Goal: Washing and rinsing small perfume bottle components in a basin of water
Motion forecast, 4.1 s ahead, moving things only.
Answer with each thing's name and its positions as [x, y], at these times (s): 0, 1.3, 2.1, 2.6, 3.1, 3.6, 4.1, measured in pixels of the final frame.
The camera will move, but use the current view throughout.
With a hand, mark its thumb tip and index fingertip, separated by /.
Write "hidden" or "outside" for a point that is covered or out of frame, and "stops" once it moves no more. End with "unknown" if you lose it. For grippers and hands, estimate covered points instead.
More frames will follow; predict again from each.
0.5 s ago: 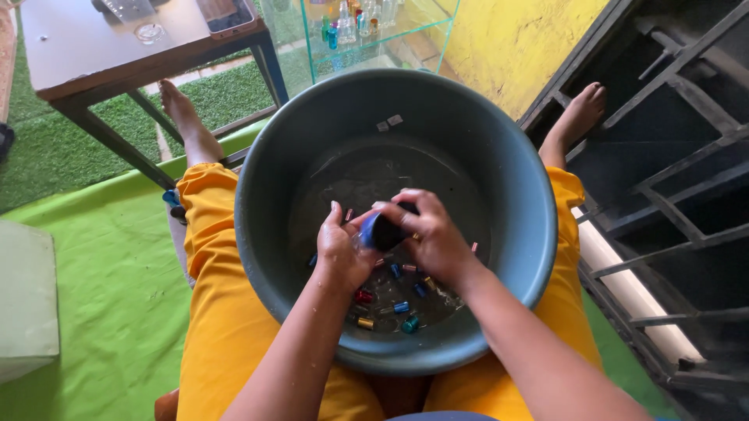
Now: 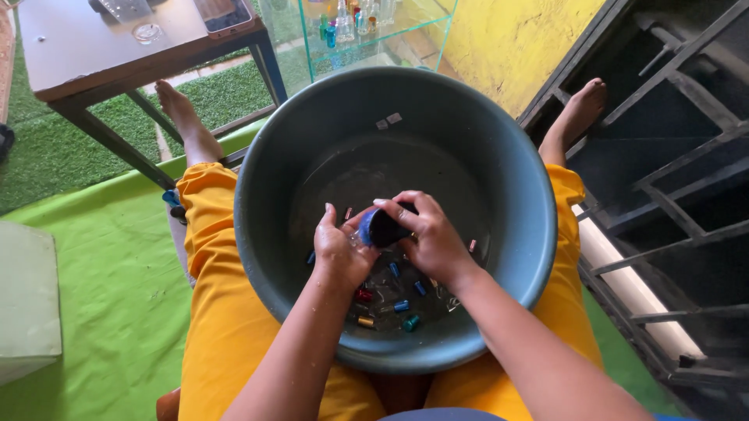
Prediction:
black scrub brush with blue bristles: [385, 227] [379, 230] [437, 189] [418, 182] [386, 213] [408, 194] [398, 225]
small clear glass bottle with pink cap: [355, 240] hidden [364, 235] [356, 228] [359, 232] [367, 229] [346, 241]
left hand: [326, 206]/[378, 209] [329, 205]/[376, 206] [354, 223]/[361, 211] [332, 208]/[360, 203] [304, 199]/[367, 199] [314, 203]/[354, 207] [339, 225]/[337, 215]
right hand: [398, 243]/[377, 206] [390, 227]/[373, 204] [430, 209]/[448, 174] [408, 212]/[410, 167] [392, 243]/[373, 197] [412, 219]/[409, 175] [400, 243]/[396, 205]

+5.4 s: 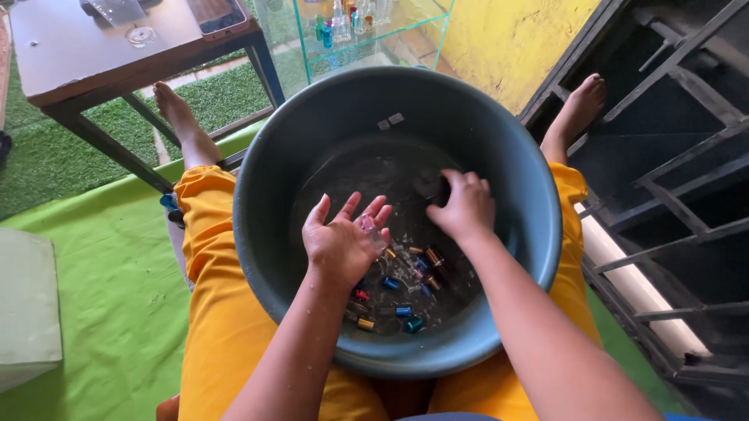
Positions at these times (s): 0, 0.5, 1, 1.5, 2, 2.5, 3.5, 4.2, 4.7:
black scrub brush with blue bristles: [434, 188] [419, 200] [373, 228] [365, 236] [370, 228] [369, 227] [383, 218] [394, 222] hidden
small clear glass bottle with pink cap: [370, 229] [368, 223] [353, 245] [351, 246] [350, 246] [350, 247] [351, 239] [349, 246] hidden
left hand: [327, 197]/[359, 194] [323, 198]/[365, 185] [322, 209]/[353, 207] [292, 211]/[356, 207] [301, 212]/[354, 211] [303, 210]/[359, 208] [349, 207]/[361, 207] [346, 229]/[344, 207] [362, 221]/[361, 196]
right hand: [431, 212]/[444, 175] [406, 215]/[418, 188] [372, 252]/[363, 199] [365, 256]/[355, 200] [364, 251]/[357, 198] [366, 251]/[354, 202] [398, 231]/[373, 196] [393, 244]/[402, 206] [365, 233]/[370, 239]

